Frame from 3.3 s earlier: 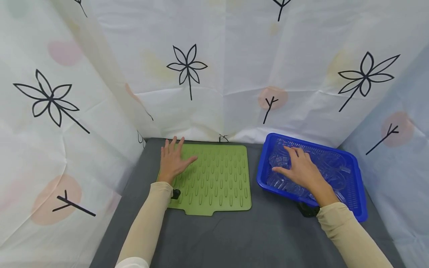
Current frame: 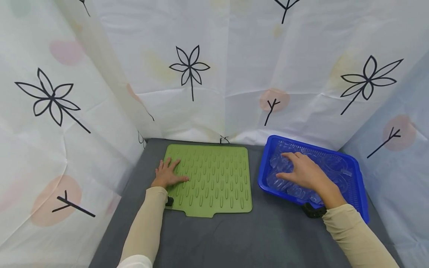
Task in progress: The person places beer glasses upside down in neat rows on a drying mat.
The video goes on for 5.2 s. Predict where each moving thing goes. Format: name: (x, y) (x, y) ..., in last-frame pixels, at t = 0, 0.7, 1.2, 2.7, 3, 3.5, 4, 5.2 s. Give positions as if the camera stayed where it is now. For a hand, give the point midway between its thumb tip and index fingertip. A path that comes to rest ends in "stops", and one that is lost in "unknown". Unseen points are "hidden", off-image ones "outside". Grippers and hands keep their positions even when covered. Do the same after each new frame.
clear ribbed beer glass with handle: (282, 176) (283, 168) (276, 161) (245, 145) (240, 143) (230, 144) (222, 144) (203, 146)
right hand: (279, 166) (282, 159) (279, 154) (261, 141) (256, 139) (244, 140) (235, 140) (214, 142)

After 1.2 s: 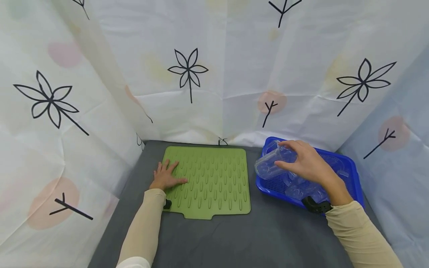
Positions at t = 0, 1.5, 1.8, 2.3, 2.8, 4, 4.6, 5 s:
clear ribbed beer glass with handle: (274, 162) (243, 146) (239, 145) (228, 145) (220, 146) (202, 147) stops
right hand: (277, 155) (259, 143) (254, 141) (243, 141) (233, 141) (212, 143) (206, 143) (207, 144)

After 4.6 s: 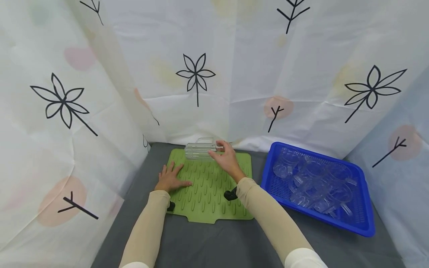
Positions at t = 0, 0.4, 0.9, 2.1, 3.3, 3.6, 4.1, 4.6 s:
clear ribbed beer glass with handle: (202, 151) (204, 151) (201, 153) (197, 154) (195, 154) (192, 153) (186, 151) (184, 151)
right hand: (211, 147) (212, 148) (211, 149) (206, 149) (208, 155) (210, 154) (217, 156) (228, 158)

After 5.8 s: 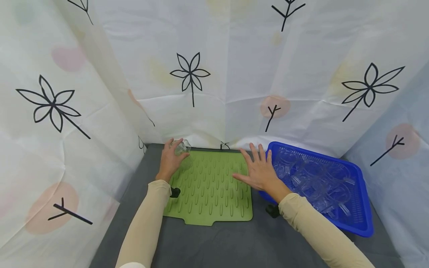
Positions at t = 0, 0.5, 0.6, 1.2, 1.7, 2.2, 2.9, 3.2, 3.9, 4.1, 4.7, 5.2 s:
left hand: (184, 147) (183, 146) (181, 146) (177, 151) (174, 160) (176, 171) (179, 175) stops

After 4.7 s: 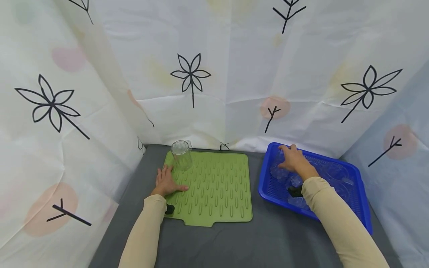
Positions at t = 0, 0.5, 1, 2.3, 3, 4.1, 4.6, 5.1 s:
clear ribbed beer glass with handle: (282, 165) (282, 164) (283, 162) (285, 149) (274, 150) (247, 153) (235, 157) (228, 158)
right hand: (279, 157) (279, 156) (281, 154) (288, 142) (282, 144) (258, 147) (244, 152) (236, 153)

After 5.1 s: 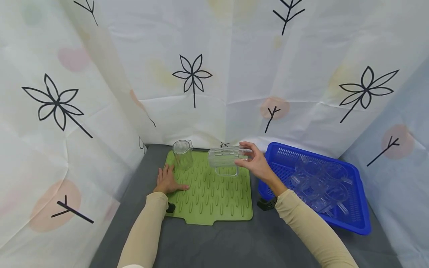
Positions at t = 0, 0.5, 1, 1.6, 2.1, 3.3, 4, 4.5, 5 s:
clear ribbed beer glass with handle: (229, 156) (225, 158) (222, 158) (220, 157) (215, 159) (213, 160) (213, 159) (210, 156) (209, 154)
right hand: (237, 152) (232, 155) (231, 155) (228, 154) (225, 156) (223, 157) (224, 160) (231, 161) (235, 161)

